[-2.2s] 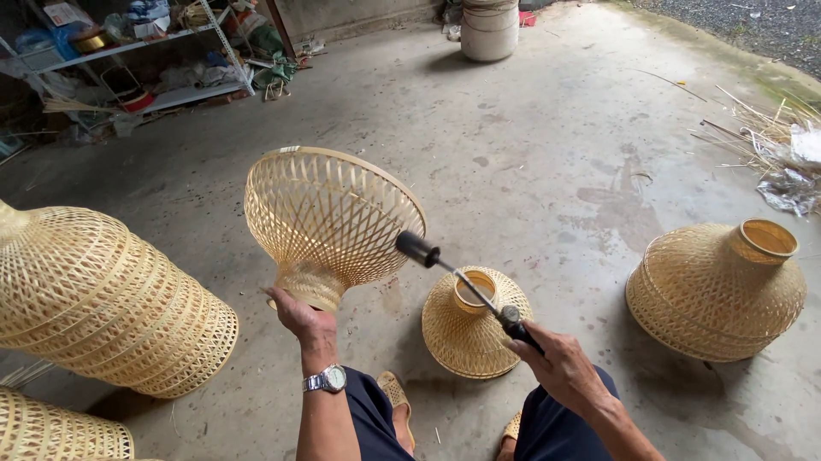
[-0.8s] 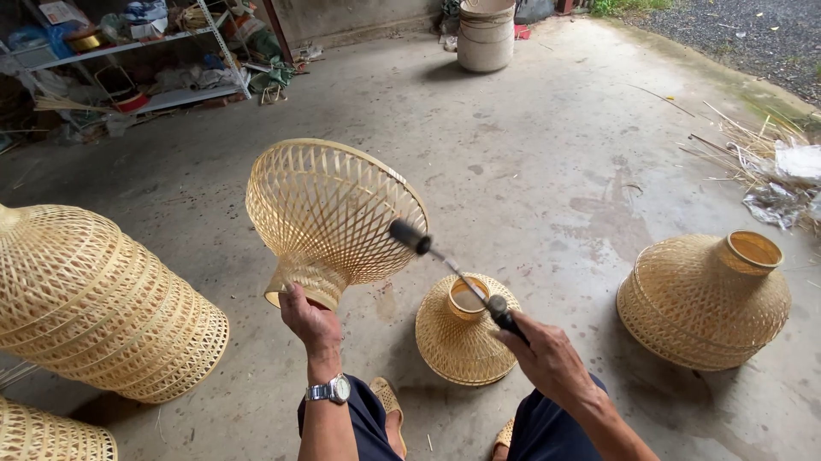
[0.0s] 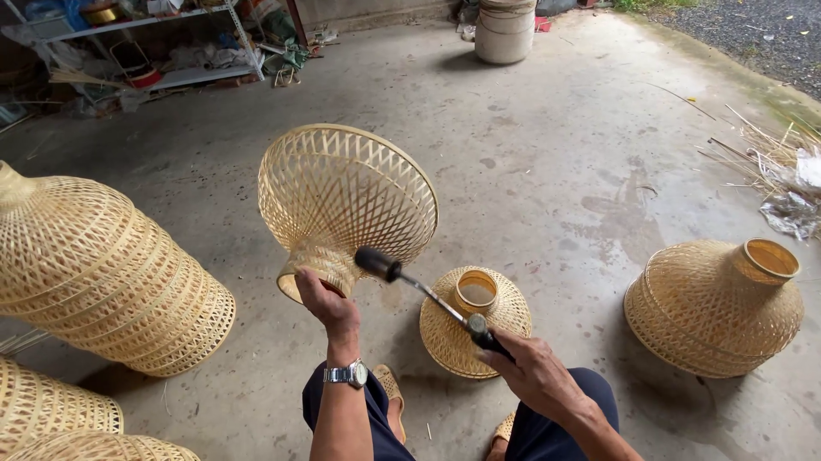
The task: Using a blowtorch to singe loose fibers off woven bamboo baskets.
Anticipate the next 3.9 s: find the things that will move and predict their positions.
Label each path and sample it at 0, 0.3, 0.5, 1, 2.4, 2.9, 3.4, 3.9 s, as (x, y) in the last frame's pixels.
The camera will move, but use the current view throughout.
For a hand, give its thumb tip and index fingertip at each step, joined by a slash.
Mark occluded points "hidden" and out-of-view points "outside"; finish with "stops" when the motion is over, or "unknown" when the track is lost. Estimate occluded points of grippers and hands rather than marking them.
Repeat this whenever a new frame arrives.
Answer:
woven bamboo funnel-shaped basket: (341, 213) (338, 217) (337, 217) (350, 218) (357, 216) (357, 225) (359, 227) (368, 225)
black gas blowtorch: (436, 298) (472, 288) (500, 272) (488, 280) (449, 297) (500, 301) (492, 297) (475, 299)
left hand: (297, 276)/(306, 256) (297, 269)/(302, 255) (292, 267)/(298, 264) (292, 268)/(296, 261) (332, 273)/(328, 258) (308, 275)/(310, 264) (310, 276)/(314, 267) (320, 277)/(328, 264)
right hand: (484, 350)/(491, 345) (513, 345)/(517, 337) (532, 333)/(536, 330) (524, 343)/(524, 344) (494, 355)/(503, 354) (545, 357)/(541, 347) (539, 349)/(534, 337) (514, 358)/(521, 357)

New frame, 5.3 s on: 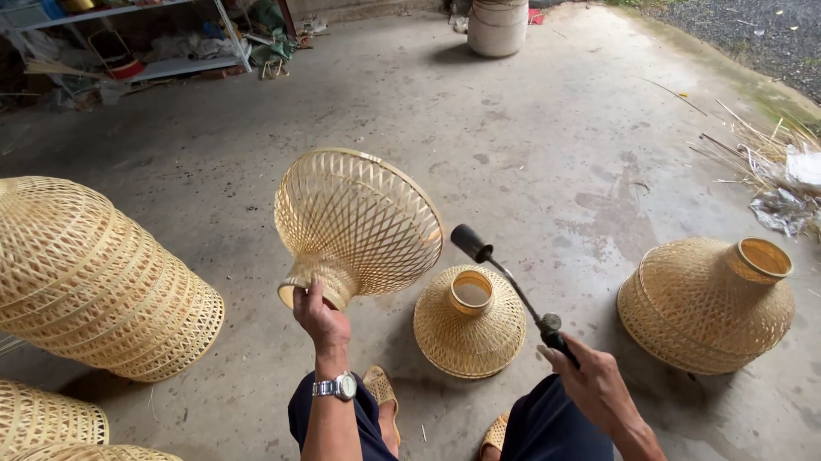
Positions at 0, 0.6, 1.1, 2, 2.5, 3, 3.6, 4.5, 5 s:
black gas blowtorch: (516, 288) (466, 299) (506, 292) (506, 302) (465, 313) (473, 313) (503, 303) (495, 308) (487, 304)
left hand: (313, 281)/(311, 266) (312, 281)/(317, 269) (307, 279)/(311, 267) (303, 284)/(306, 276) (321, 285)/(323, 272) (319, 286)/(326, 270) (303, 282)/(294, 268) (308, 282)/(305, 268) (321, 283)/(315, 270)
right hand: (548, 359)/(546, 349) (505, 355)/(508, 352) (539, 357)/(536, 343) (548, 364)/(544, 353) (515, 369)/(515, 359) (514, 373)/(520, 364) (545, 357)/(544, 355) (539, 370)/(531, 357) (533, 363)/(528, 347)

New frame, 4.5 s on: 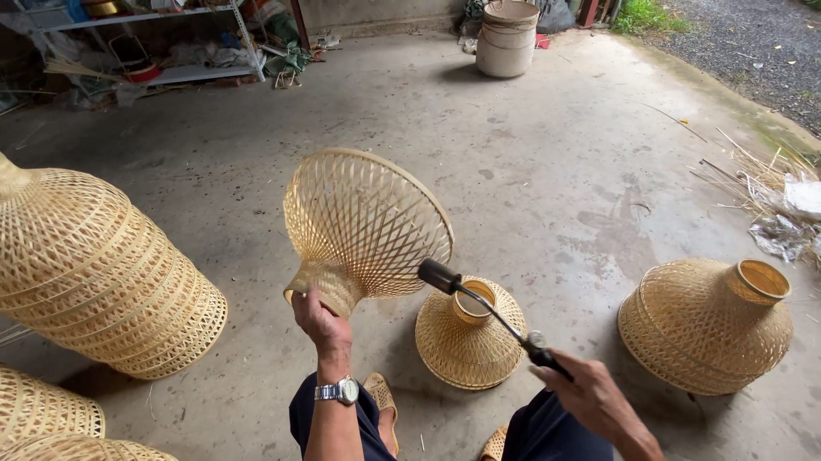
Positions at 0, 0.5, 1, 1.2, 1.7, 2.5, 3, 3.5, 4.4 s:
woven bamboo funnel-shaped basket: (359, 233) (358, 238) (363, 237) (343, 229) (341, 229) (337, 231) (370, 242) (344, 241) (337, 229)
black gas blowtorch: (495, 312) (487, 308) (456, 320) (485, 315) (480, 309) (481, 315) (447, 324) (496, 302) (505, 293)
left hand: (312, 282)/(309, 269) (325, 284)/(319, 271) (324, 281)/(333, 267) (322, 283)/(321, 270) (294, 283)/(295, 268) (298, 291)/(297, 271) (328, 295)/(324, 279) (305, 295)/(296, 282) (313, 294)/(309, 283)
right hand: (538, 373)/(530, 361) (532, 366)/(527, 350) (506, 377)/(508, 372) (521, 376)/(522, 362) (530, 372)/(527, 362) (527, 370)/(527, 365) (494, 374)/(500, 368) (531, 368)/(527, 354) (542, 348)/(544, 345)

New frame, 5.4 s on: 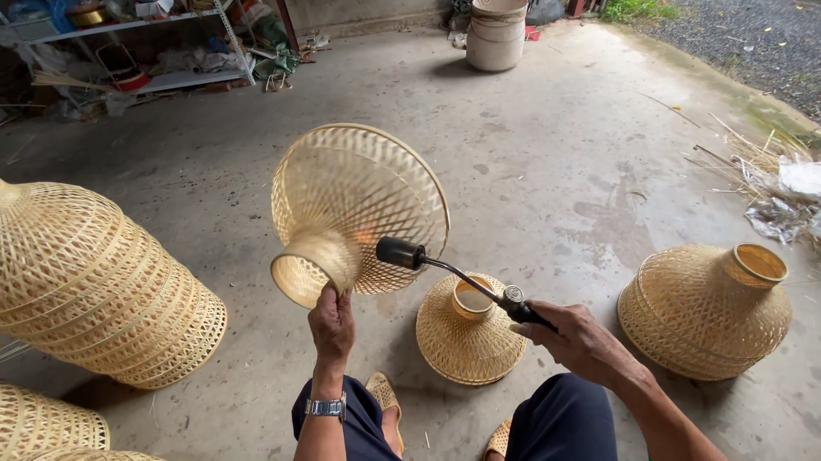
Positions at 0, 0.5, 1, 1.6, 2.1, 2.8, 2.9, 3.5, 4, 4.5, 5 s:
woven bamboo funnel-shaped basket: (351, 219) (363, 217) (376, 224) (380, 227) (364, 224) (338, 213) (337, 208) (344, 200) (352, 213) (355, 217) (333, 246)
black gas blowtorch: (468, 279) (483, 263) (516, 216) (540, 215) (523, 223) (498, 245) (479, 266) (480, 250) (489, 224) (526, 222) (463, 253)
left hand: (343, 286)/(341, 283) (345, 294)/(356, 271) (353, 302)/(358, 285) (355, 308)/(363, 289) (370, 292)/(344, 270) (357, 275)/(355, 280) (357, 276)/(354, 279) (350, 284)/(351, 277) (341, 292)/(333, 291) (346, 297)/(344, 288) (362, 288)/(363, 287)
right hand: (521, 325)/(529, 328) (539, 307)/(531, 297) (562, 254)/(571, 263) (580, 254)/(596, 261) (581, 282)/(581, 274) (543, 299)/(550, 293) (535, 306)/(540, 307) (538, 296)/(526, 283) (553, 256)/(550, 252) (572, 272)/(574, 268) (519, 296)/(523, 288)

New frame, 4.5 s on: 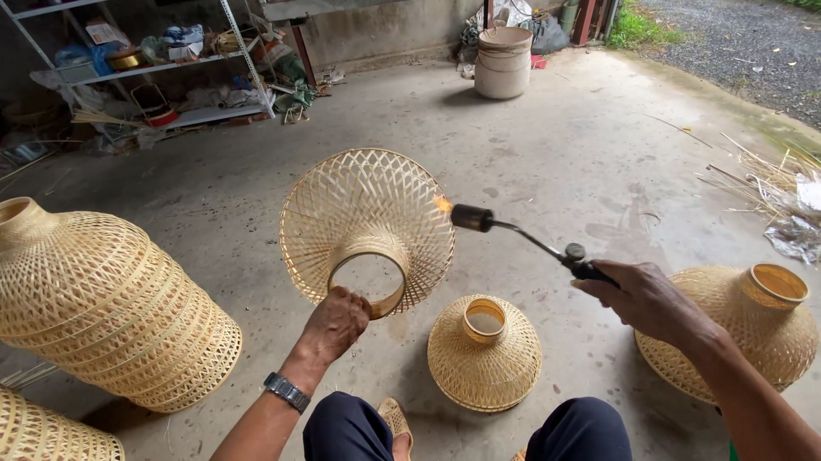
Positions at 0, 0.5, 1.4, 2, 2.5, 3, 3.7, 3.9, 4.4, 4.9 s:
woven bamboo funnel-shaped basket: (367, 236) (347, 264) (369, 249) (366, 235) (355, 256) (366, 253) (385, 248) (381, 239) (365, 230) (360, 226)
black gas blowtorch: (532, 238) (469, 268) (497, 297) (529, 267) (498, 264) (524, 241) (535, 303) (537, 292) (506, 277) (498, 272)
left hand: (358, 313)/(357, 305) (374, 305)/(374, 304) (370, 287)/(369, 288) (365, 299)/(369, 288) (379, 295)/(377, 299) (379, 303)/(376, 276) (366, 291)/(367, 286) (360, 292)/(359, 283) (357, 289)/(361, 288) (373, 295)/(375, 285)
right hand: (580, 287)/(582, 283) (525, 310)/(529, 303) (549, 351)/(552, 341) (569, 315)/(572, 321) (551, 308)/(554, 302) (578, 307)/(576, 290) (580, 350)/(580, 343) (577, 346)/(583, 344) (546, 339)/(551, 336) (547, 327)/(553, 324)

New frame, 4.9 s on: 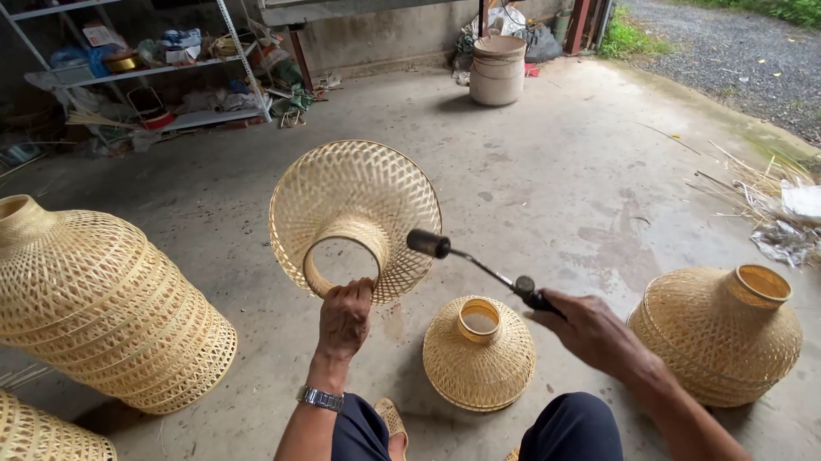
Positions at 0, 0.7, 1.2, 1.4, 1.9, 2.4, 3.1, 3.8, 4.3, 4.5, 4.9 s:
woven bamboo funnel-shaped basket: (354, 225) (342, 237) (363, 221) (367, 227) (384, 239) (392, 251) (374, 249) (369, 265) (344, 265) (347, 277) (390, 295)
black gas blowtorch: (488, 269) (500, 254) (517, 208) (485, 235) (458, 213) (479, 231) (520, 244) (529, 308) (556, 300) (551, 287) (497, 228)
left hand: (366, 293)/(368, 283) (361, 302)/(362, 303) (360, 314)/(361, 294) (363, 317)/(364, 297) (373, 327)/(374, 305) (371, 334)/(374, 313) (364, 322)/(368, 311) (323, 316)/(333, 304) (296, 321)/(309, 304) (298, 321)/(307, 304) (342, 324)/(340, 311)
right hand: (535, 320)/(540, 318) (544, 299)/(551, 290) (558, 255)/(560, 263) (538, 271)/(531, 265) (505, 257)/(514, 257) (530, 257)/(537, 254) (569, 288)/(571, 286) (570, 368)/(571, 346) (605, 357)/(599, 350) (595, 337)/(596, 344) (538, 279)/(534, 275)

